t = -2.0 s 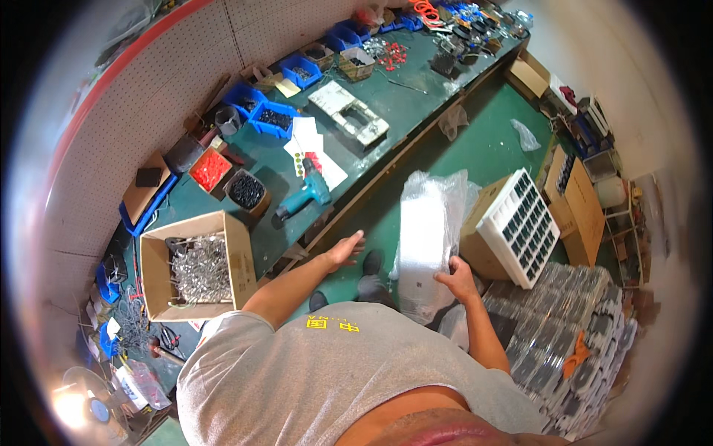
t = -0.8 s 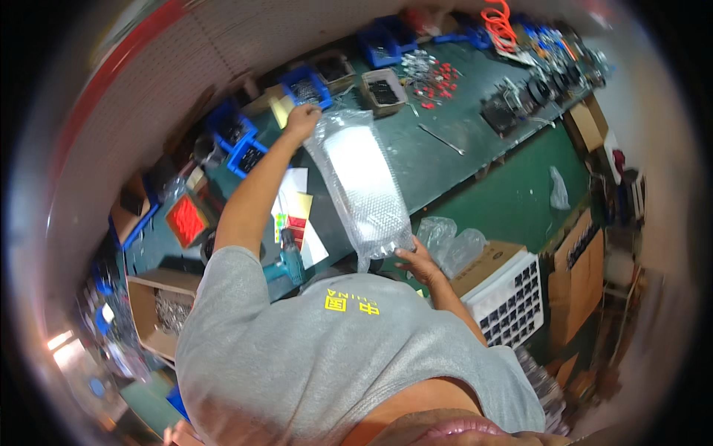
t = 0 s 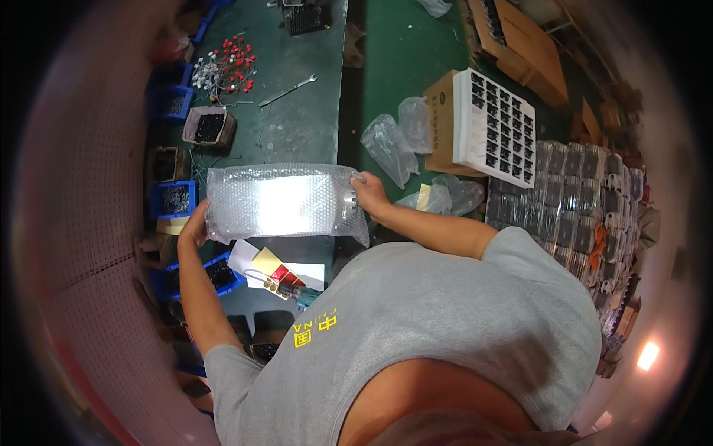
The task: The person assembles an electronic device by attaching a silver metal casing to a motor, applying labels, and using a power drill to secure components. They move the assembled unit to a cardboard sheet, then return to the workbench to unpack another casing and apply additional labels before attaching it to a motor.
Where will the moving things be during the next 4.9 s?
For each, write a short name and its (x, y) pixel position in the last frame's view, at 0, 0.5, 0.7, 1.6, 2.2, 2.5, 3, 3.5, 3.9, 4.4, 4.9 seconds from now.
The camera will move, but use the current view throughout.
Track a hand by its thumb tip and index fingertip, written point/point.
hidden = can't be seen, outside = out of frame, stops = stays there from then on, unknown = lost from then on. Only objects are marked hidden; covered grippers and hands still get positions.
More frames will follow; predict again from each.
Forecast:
silver metal casing: (287, 203) (268, 216) (259, 211) (260, 198) (251, 207) (250, 212) (252, 210) (255, 219) (251, 213) (256, 202) (232, 216)
clear bubble wrap bag: (287, 204) (326, 185) (374, 177) (401, 115) (381, 127) stops
teal power drill: (305, 295) (305, 295) (305, 295) (305, 295) (305, 295) (305, 295) (305, 295) (305, 304) (304, 312) (304, 320) (312, 326)
left hand: (207, 196)/(220, 199) (205, 199)/(215, 202) (197, 202)/(206, 208) (189, 188)/(197, 188) (279, 265)/(276, 262) (321, 263)/(317, 261) (268, 251)/(257, 255) (192, 189)/(184, 198) (186, 213)/(185, 209) (307, 288)/(284, 300) (302, 288)/(287, 301)
right hand: (352, 179)/(353, 181) (399, 168)/(397, 165) (446, 159)/(445, 159) (352, 187)/(349, 158) (329, 202)/(325, 200) (328, 205)/(324, 207) (326, 198)/(324, 206) (330, 208)/(324, 209) (329, 214)/(326, 182) (350, 214)/(348, 193) (270, 263)/(257, 257)

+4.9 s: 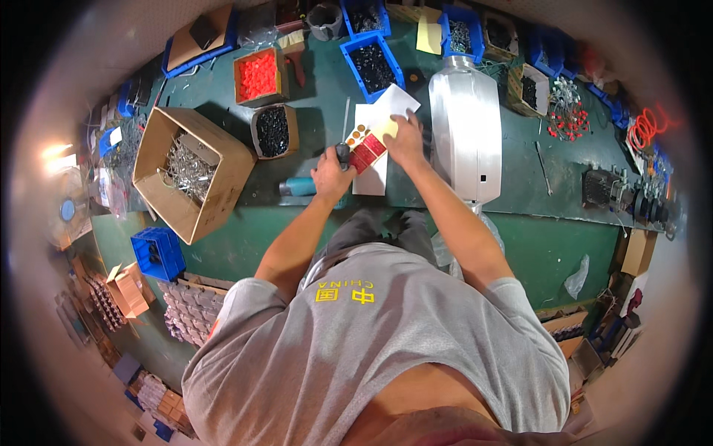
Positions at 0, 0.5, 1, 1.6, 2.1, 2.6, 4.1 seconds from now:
sheet of round holographic stickers: (382, 114) (371, 122) (362, 109) (443, 108) (513, 148) (532, 178) (413, 191)
round gold holographic sticker: hidden hidden hidden (454, 109) (501, 144) (514, 150) (473, 156)
left hand: (354, 168)/(335, 149) (346, 163)/(331, 138) (357, 131)/(342, 108) (430, 124)/(429, 120) (488, 152)/(480, 147) (495, 153)/(494, 153) (399, 183)/(393, 183)
right hand: (388, 136)/(394, 120) (400, 113)/(400, 103) (392, 85)/(385, 82) (456, 129)/(458, 110) (504, 149)/(494, 143) (521, 162)/(516, 149) (476, 157)/(485, 147)

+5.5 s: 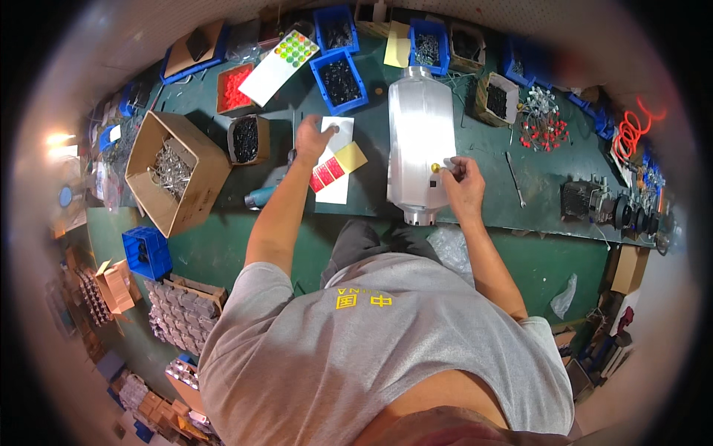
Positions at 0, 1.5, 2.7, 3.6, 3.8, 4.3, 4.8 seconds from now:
long white sticker backing sheet: (334, 156) (358, 119) (428, 205) (394, 182) (371, 193) (373, 199) (359, 189)
small oval holographic sticker: hidden hidden hidden (435, 120) (425, 139) stops
left hand: (335, 131)/(314, 107) (352, 111)/(349, 105) (398, 136)/(411, 115) (352, 128)/(355, 99) (327, 142)/(327, 116) (330, 150)/(330, 126) (331, 155)/(330, 133)
right hand: (444, 171)/(454, 162) (371, 118)/(370, 100) (427, 120)/(415, 120) (445, 131)/(450, 119) (438, 144)/(445, 132) (435, 140)/(445, 126) (436, 140)/(445, 126)

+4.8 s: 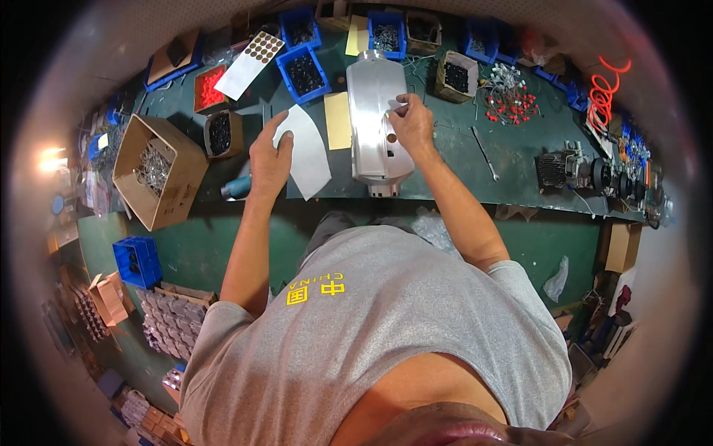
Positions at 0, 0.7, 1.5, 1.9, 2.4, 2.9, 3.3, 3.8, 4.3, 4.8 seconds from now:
long white sticker backing sheet: (305, 153) (298, 139) (273, 166) (258, 212) (258, 210) (221, 225) (211, 253) hidden hidden hidden
partly used red label strip: (338, 120) (338, 120) (337, 115) (326, 115) (283, 167) (195, 188) (174, 228) (172, 228) (171, 209) (295, 191)
left hand: (287, 134)/(285, 114) (274, 125)/(257, 104) (270, 167)/(271, 161) (254, 212)/(255, 205) (255, 215)/(255, 204) (225, 248)/(230, 244) (218, 267)/(219, 265) (192, 196)/(196, 193) (223, 242)/(233, 233) (275, 172)/(284, 163)
right hand: (392, 114)/(400, 101) (330, 146)/(333, 129) (328, 141)/(341, 119) (328, 128)/(332, 118) (297, 169)/(288, 160) (208, 196)/(211, 190) (177, 233)/(178, 230) (175, 237)/(174, 233) (184, 222)/(181, 216) (323, 199)/(321, 188)

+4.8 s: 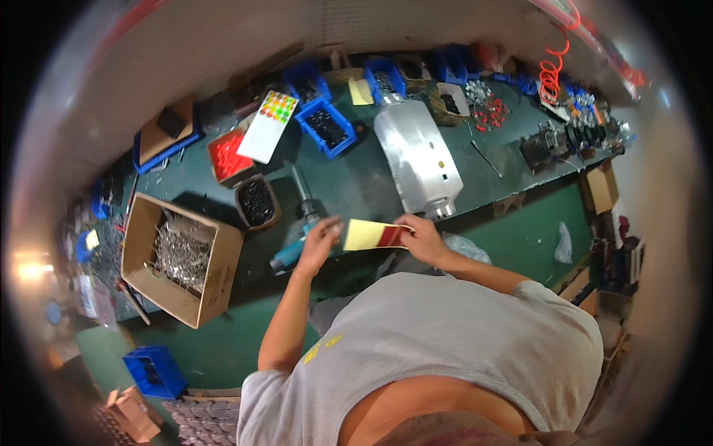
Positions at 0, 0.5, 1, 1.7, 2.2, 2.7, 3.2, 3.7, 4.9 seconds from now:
silver metal casing: (418, 156) (415, 156) (410, 151) (426, 149) (430, 144) stops
partly used red label strip: (374, 235) (408, 250) (383, 255) (409, 259) (423, 265) (442, 263) (484, 220) (453, 201) (430, 169)
full red label strip: (360, 90) (360, 90) (360, 90) (354, 84) (345, 83) (330, 102) (316, 109) (356, 96) (357, 74)
left hand: (337, 227)/(338, 218) (373, 98)/(369, 101) (387, 90)/(378, 100) (366, 92)/(351, 93) (343, 89)/(343, 92) (348, 102)/(353, 113) (330, 114)/(335, 127) (370, 100)/(377, 116) (461, 152)/(455, 147)
right hand: (401, 235)/(395, 226) (437, 231)/(443, 221) (420, 231)/(413, 229) (433, 237)/(430, 235) (442, 246)/(438, 241) (459, 245)/(453, 240) (494, 209)/(488, 204) (476, 187)/(468, 180) (468, 144)/(461, 140)

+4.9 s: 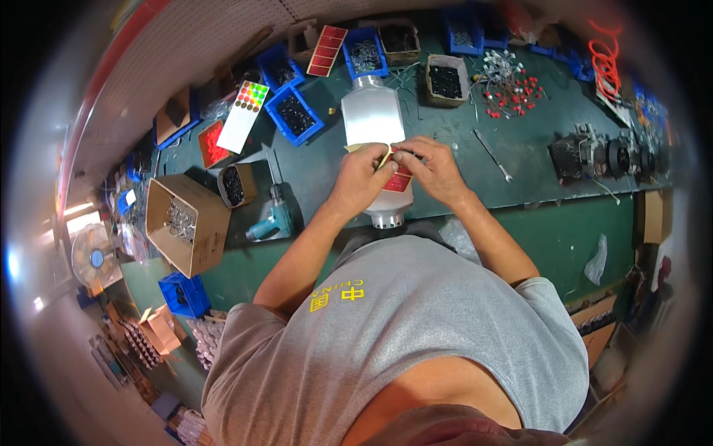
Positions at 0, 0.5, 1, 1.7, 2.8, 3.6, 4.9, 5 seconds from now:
partly used red label strip: (387, 167) (376, 170) (313, 167) stops
red rectangular warning label: hidden (381, 155) (407, 133) (372, 134) (371, 101) stops
left hand: (392, 165)/(391, 157) (377, 172)/(378, 161) (305, 176)/(295, 169) (333, 131)/(368, 137) (361, 110)/(355, 115) (363, 110)/(356, 117) (338, 134)/(332, 136) (340, 165)/(334, 171)
right hand: (401, 158)/(397, 149) (387, 154)/(383, 149) (421, 125)/(418, 129) (394, 133)/(398, 125) (388, 103)/(397, 96) (388, 102)/(398, 93) (425, 110)/(416, 103) (433, 121)/(425, 116)

